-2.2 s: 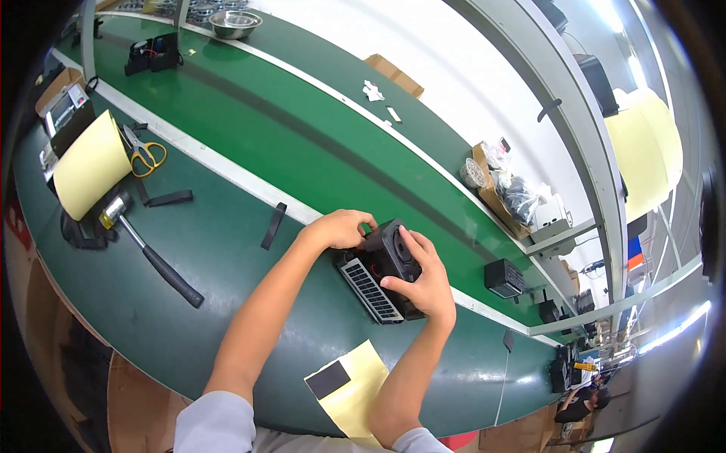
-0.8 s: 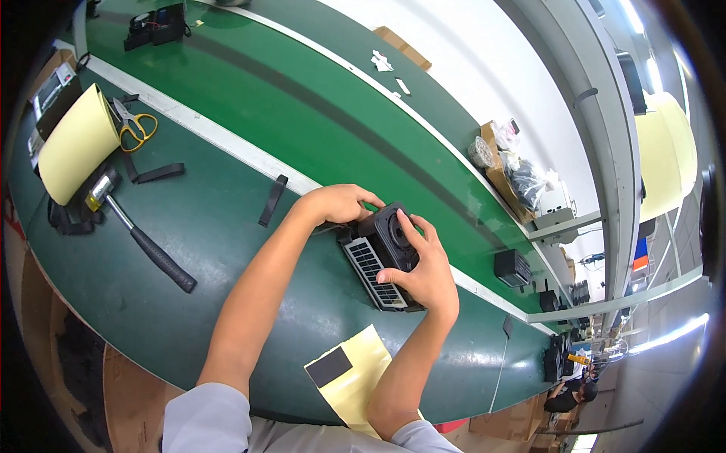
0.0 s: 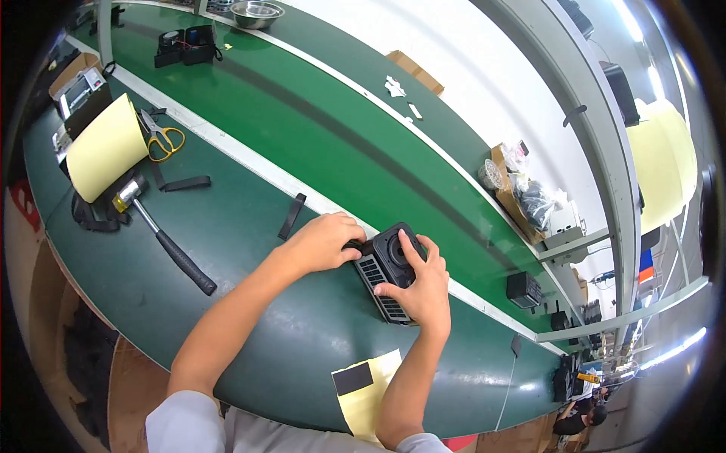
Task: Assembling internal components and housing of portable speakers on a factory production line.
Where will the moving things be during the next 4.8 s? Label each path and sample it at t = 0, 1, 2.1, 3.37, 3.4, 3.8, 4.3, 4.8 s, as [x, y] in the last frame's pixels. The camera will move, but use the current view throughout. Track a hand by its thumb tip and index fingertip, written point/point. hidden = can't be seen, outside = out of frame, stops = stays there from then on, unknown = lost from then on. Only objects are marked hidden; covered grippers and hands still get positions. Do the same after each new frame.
black portable speaker: [390, 270] [390, 271] [412, 259] [395, 242] [397, 244] [410, 204] [470, 227] [439, 204]
left hand: [356, 253]/[360, 242] [393, 198]/[388, 202] [382, 249]/[368, 209] [372, 185]/[369, 205] [372, 184]/[369, 204] [400, 146]/[394, 170] [439, 235]/[470, 215] [382, 195]/[425, 177]
right hand: [376, 295]/[403, 234] [367, 268]/[378, 234] [424, 261]/[426, 242] [405, 240]/[408, 235] [406, 239]/[408, 234] [434, 246]/[423, 241] [435, 249]/[430, 246] [442, 257]/[438, 253]

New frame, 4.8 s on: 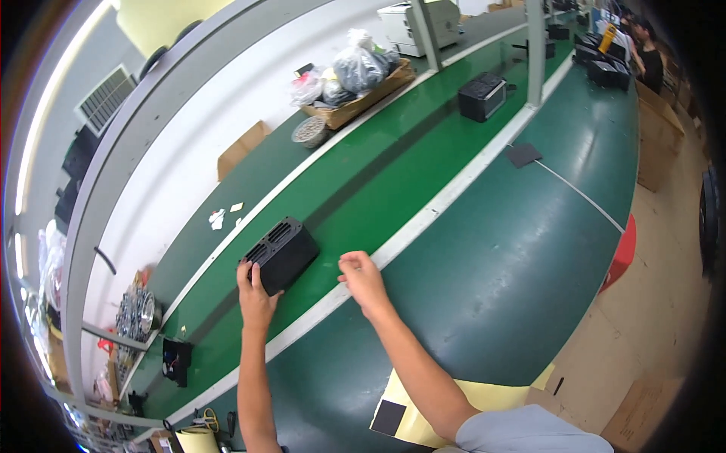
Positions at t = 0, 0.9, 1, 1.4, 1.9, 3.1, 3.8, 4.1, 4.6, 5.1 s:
black portable speaker: [280, 256] [322, 222] stops
black portable speaker: [176, 361] [176, 361] [176, 361] [176, 361] [176, 361] [176, 361] [205, 341] [200, 355] [238, 372] [286, 354]
small black foam pad: [387, 408] [387, 408] [387, 408] [387, 413] [258, 386] hidden hidden hidden hidden hidden
left hand: [277, 292]/[254, 264] [391, 418]/[392, 404] [390, 421]/[390, 407] [382, 415]/[383, 409] [259, 386]/[249, 383] [167, 365]/[157, 365] [194, 352]/[191, 343] [196, 367]/[192, 360] [238, 383]/[230, 393] [286, 365]/[288, 382]
right hand: [340, 261]/[340, 259] [356, 244]/[350, 246] [350, 249]/[343, 252] [346, 251]/[342, 254] [351, 259]/[349, 262] [355, 278]/[349, 278] [361, 275]/[356, 275] [349, 279]/[345, 279] [294, 344]/[279, 320] [292, 326]/[285, 342]

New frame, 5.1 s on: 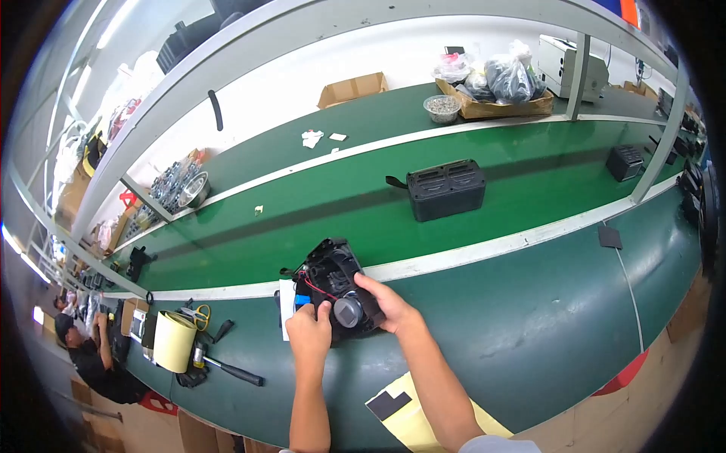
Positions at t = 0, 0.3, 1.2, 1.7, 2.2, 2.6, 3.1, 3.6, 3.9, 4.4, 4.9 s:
black portable speaker: [329, 293] [354, 284] [349, 288] [348, 288] [342, 298] [331, 305] [321, 307] [326, 307] stops
left hand: [326, 304]/[316, 321] [348, 317]/[337, 309] [337, 286]/[343, 267] [349, 286]/[357, 271] [351, 291]/[357, 286] [320, 279]/[330, 272] [324, 286]/[323, 282] [332, 286]/[327, 284] [333, 285]/[327, 282] [331, 288]/[323, 275] [321, 278]/[317, 270]
right hand: [357, 272]/[338, 283] [375, 264]/[360, 273] [386, 256]/[380, 253] [380, 263]/[384, 254] [359, 280]/[378, 256] [355, 287]/[386, 252] [338, 310]/[367, 256] [340, 312]/[369, 258] [339, 312]/[366, 258] [343, 315]/[362, 258] [359, 319]/[362, 257]

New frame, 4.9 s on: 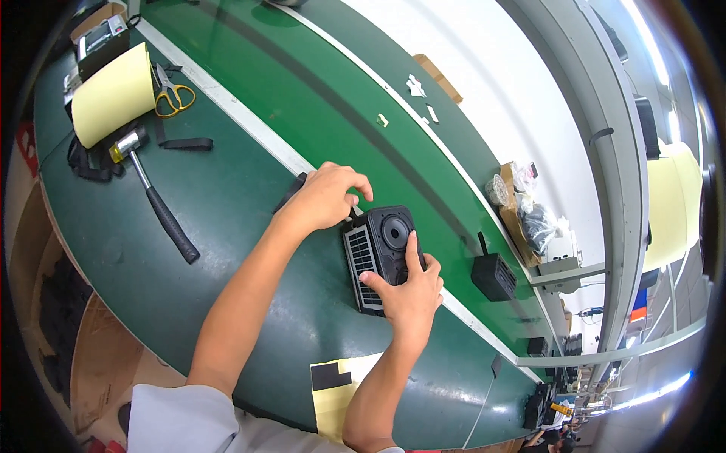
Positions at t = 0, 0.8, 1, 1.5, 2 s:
left hand: [357, 209]/[361, 199] [358, 228]/[357, 225] [357, 229]/[357, 225] [346, 228]/[346, 224] [394, 217]/[374, 213]
right hand: [361, 280]/[416, 237] [387, 246]/[407, 223] [394, 246]/[407, 224] [386, 245]/[397, 223] [417, 250]/[417, 240]

